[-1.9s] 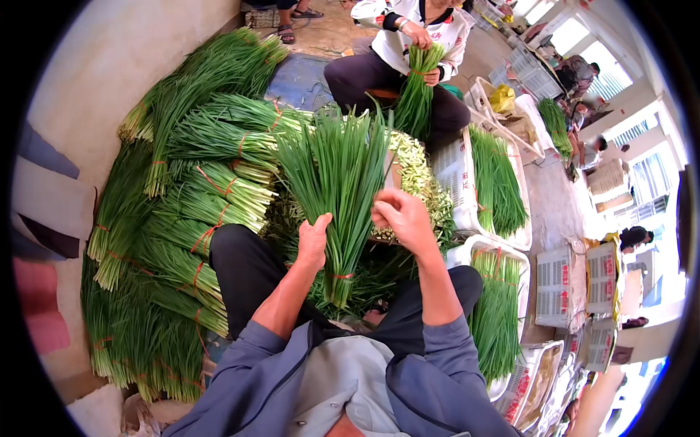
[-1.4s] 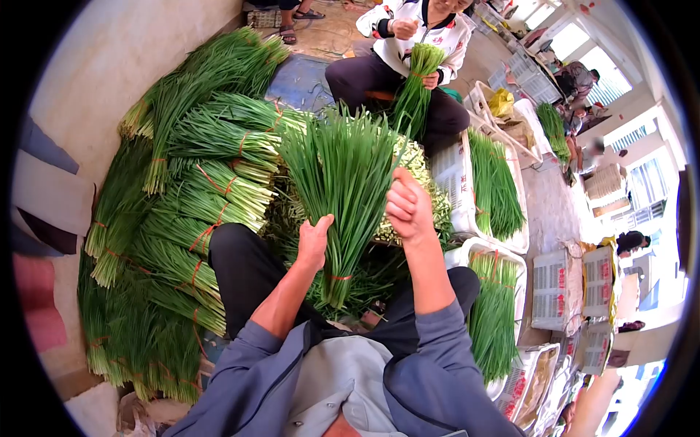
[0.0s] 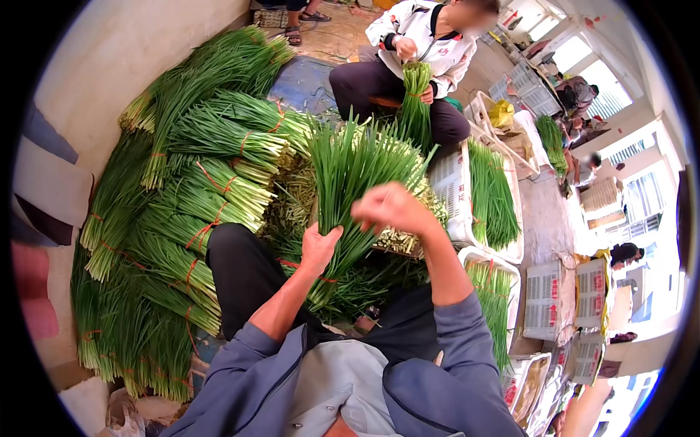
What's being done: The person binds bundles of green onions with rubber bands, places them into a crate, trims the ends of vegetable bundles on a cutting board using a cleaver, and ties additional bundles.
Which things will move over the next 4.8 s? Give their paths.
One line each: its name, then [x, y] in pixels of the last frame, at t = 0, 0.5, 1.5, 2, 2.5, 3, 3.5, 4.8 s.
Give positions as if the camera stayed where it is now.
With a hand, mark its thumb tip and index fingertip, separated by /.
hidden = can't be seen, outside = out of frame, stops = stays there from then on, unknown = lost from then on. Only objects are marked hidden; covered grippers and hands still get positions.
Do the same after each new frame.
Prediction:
right hand: [357, 210]/[361, 218] [381, 155]/[375, 150] [355, 276]/[356, 270] [408, 165]/[408, 161] [471, 162]/[463, 160] [425, 153]/[423, 147] [403, 201]/[397, 198] [360, 237]/[364, 237]

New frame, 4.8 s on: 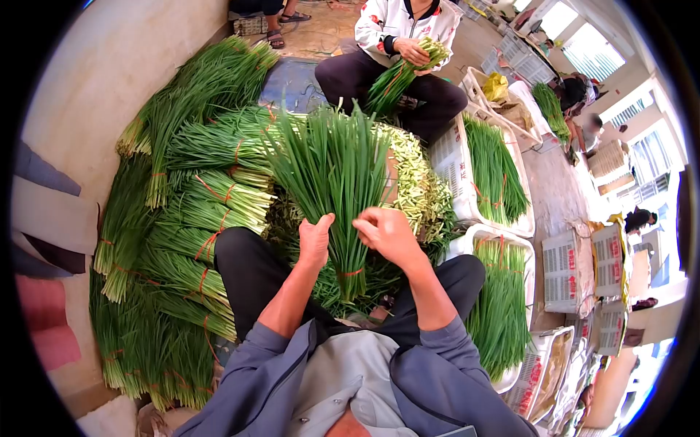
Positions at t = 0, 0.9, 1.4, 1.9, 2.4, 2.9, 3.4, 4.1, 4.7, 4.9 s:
banded green onion bundle: [337, 197] [341, 200] [341, 203] [334, 204] [376, 243] [560, 306] [482, 329] [483, 319] [495, 316] [495, 316]
left hand: [331, 215]/[330, 206] [337, 219]/[336, 211] [338, 221]/[338, 212] [320, 209]/[327, 204] [376, 217]/[382, 217] [537, 296]/[528, 267] [464, 257]/[459, 233] [442, 275]/[433, 240] [412, 249]/[402, 217] [237, 233]/[225, 212]
right hand: [356, 227]/[360, 226] [356, 173]/[355, 165] [345, 173]/[349, 167] [382, 265]/[383, 236] [387, 306]/[402, 269] [555, 356]/[571, 332] [496, 359]/[512, 349] [487, 330]/[509, 324] [510, 326]/[525, 318] [511, 300]/[508, 301]

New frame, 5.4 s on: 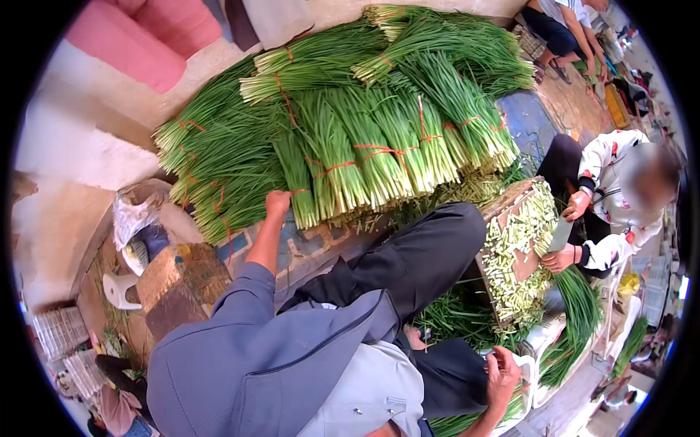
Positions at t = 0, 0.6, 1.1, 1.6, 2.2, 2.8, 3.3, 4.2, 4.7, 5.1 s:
banded green onion bundle: [252, 194] [325, 128] [315, 159] [632, 376] [533, 267] [553, 189] [539, 203] [552, 183] [525, 201] [508, 207]
cleaver with dark handle: [561, 233] [561, 233] [561, 233] [561, 233] [561, 233] [553, 236] [578, 278] [534, 239] [568, 291] [571, 288]
left hand: [292, 194]/[289, 195] [346, 152]/[324, 150] [324, 151]/[358, 151] [568, 337]/[572, 312] [562, 250]/[564, 197] [548, 207]/[559, 173] [543, 227]/[559, 195] [559, 193]/[566, 163] [543, 228]/[555, 202] [518, 254]/[533, 228]
right hand: [491, 356]/[496, 350] [471, 362]/[476, 355] [485, 321]/[515, 295] [582, 395]/[636, 373] [512, 309]/[540, 276] [547, 195]/[549, 196] [567, 291]/[572, 289] [510, 267]/[510, 268] [548, 299]/[550, 305] [543, 307]/[550, 306]

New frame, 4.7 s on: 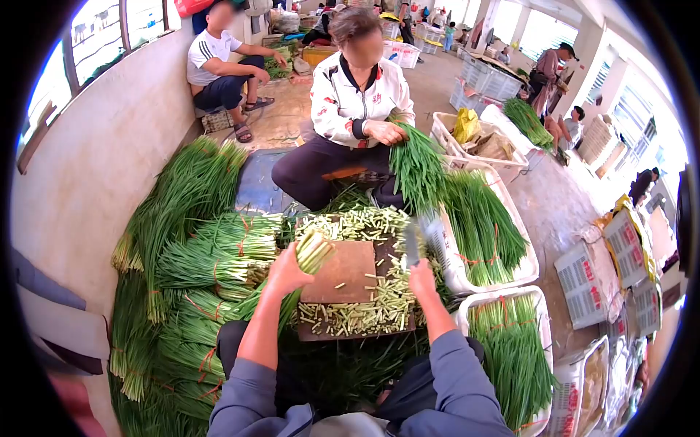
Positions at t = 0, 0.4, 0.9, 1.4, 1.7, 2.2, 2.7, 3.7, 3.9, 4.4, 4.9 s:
banded green onion bundle: [279, 286] [290, 291] [289, 296] [292, 293] [291, 291] [290, 290] [301, 298] [317, 358] [319, 365] [320, 347] [340, 366]
cleaver with dark handle: [412, 243] [392, 262] [359, 270] [358, 276] [349, 259] [350, 254] [379, 266] stops
left hand: [312, 278]/[300, 246] [341, 295]/[325, 267] [338, 285]/[328, 266] [338, 285]/[328, 267] [338, 285]/[329, 267] [340, 282]/[331, 265] [316, 294]/[295, 267] [332, 334]/[306, 307] [334, 338]/[318, 313] [337, 336]/[319, 309] [336, 350]/[333, 322]
right hand: [412, 267]/[421, 263] [402, 295]/[407, 284] [374, 299]/[380, 300] [369, 298]/[376, 299] [364, 288]/[366, 291] [363, 272]/[367, 275] [366, 313]/[364, 313] [424, 272]/[426, 268] [369, 328]/[380, 280] [316, 357]/[329, 315] [369, 311]/[370, 303]

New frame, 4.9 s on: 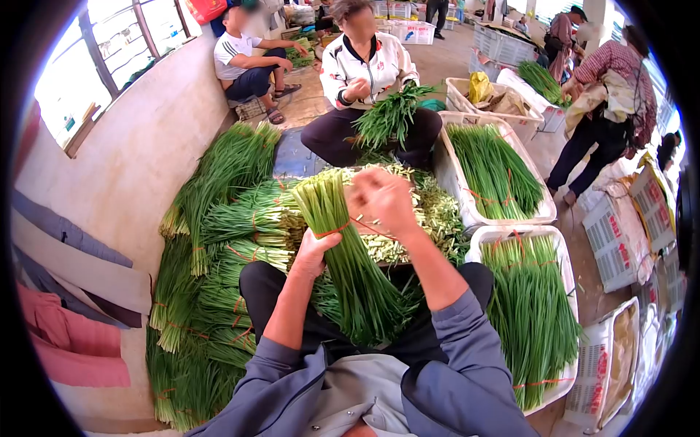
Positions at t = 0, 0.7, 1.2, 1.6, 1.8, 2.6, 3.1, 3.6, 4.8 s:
banded green onion bundle: [345, 257] [348, 227] [349, 231] [365, 238] [356, 238] [357, 243] [362, 251] [355, 252] [356, 280]
left hand: [338, 235]/[340, 220] [361, 247]/[348, 214] [361, 252]/[345, 221] [368, 263]/[352, 223] [363, 262]/[347, 228] [363, 269]/[346, 235] [365, 274]/[346, 239] [358, 275]/[336, 242] [351, 287]/[341, 258]
right hand: [355, 185]/[357, 182] [343, 251]/[351, 202] [399, 205]/[397, 200] [409, 188]/[406, 192] [591, 160]/[572, 154] [587, 152]/[589, 157] [371, 259]/[373, 247] [607, 186]/[600, 186] [411, 192]/[406, 192]

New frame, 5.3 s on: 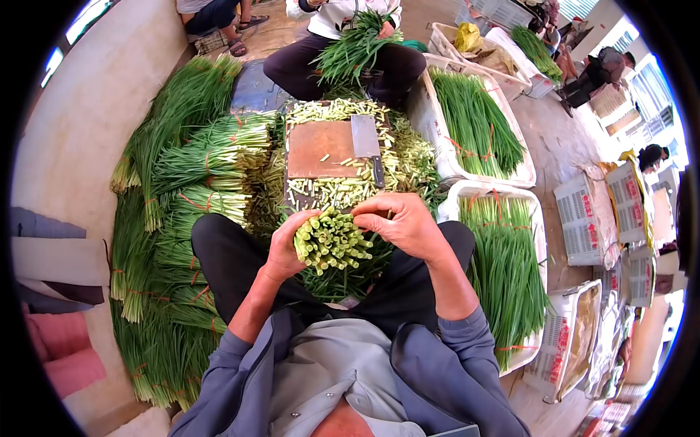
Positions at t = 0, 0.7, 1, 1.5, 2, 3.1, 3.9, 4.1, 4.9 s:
banded green onion bundle: [332, 241] [336, 237] [340, 241] [335, 241] [334, 241] [285, 218] [312, 206] [331, 144] [262, 193]
left hand: [325, 246]/[316, 213] [328, 249]/[319, 213] [331, 250]/[323, 216] [333, 249]/[325, 214] [332, 251]/[325, 214] [278, 194]/[263, 172] [326, 209]/[294, 160] [273, 242]/[313, 214] [238, 188]/[261, 169]
right hand: [358, 220]/[356, 210] [449, 196]/[453, 179] [358, 232]/[356, 220] [343, 240]/[340, 230] [346, 236]/[343, 227] [357, 298]/[349, 284] [288, 178]/[308, 134] [360, 123]/[388, 88] [324, 214]/[323, 211]

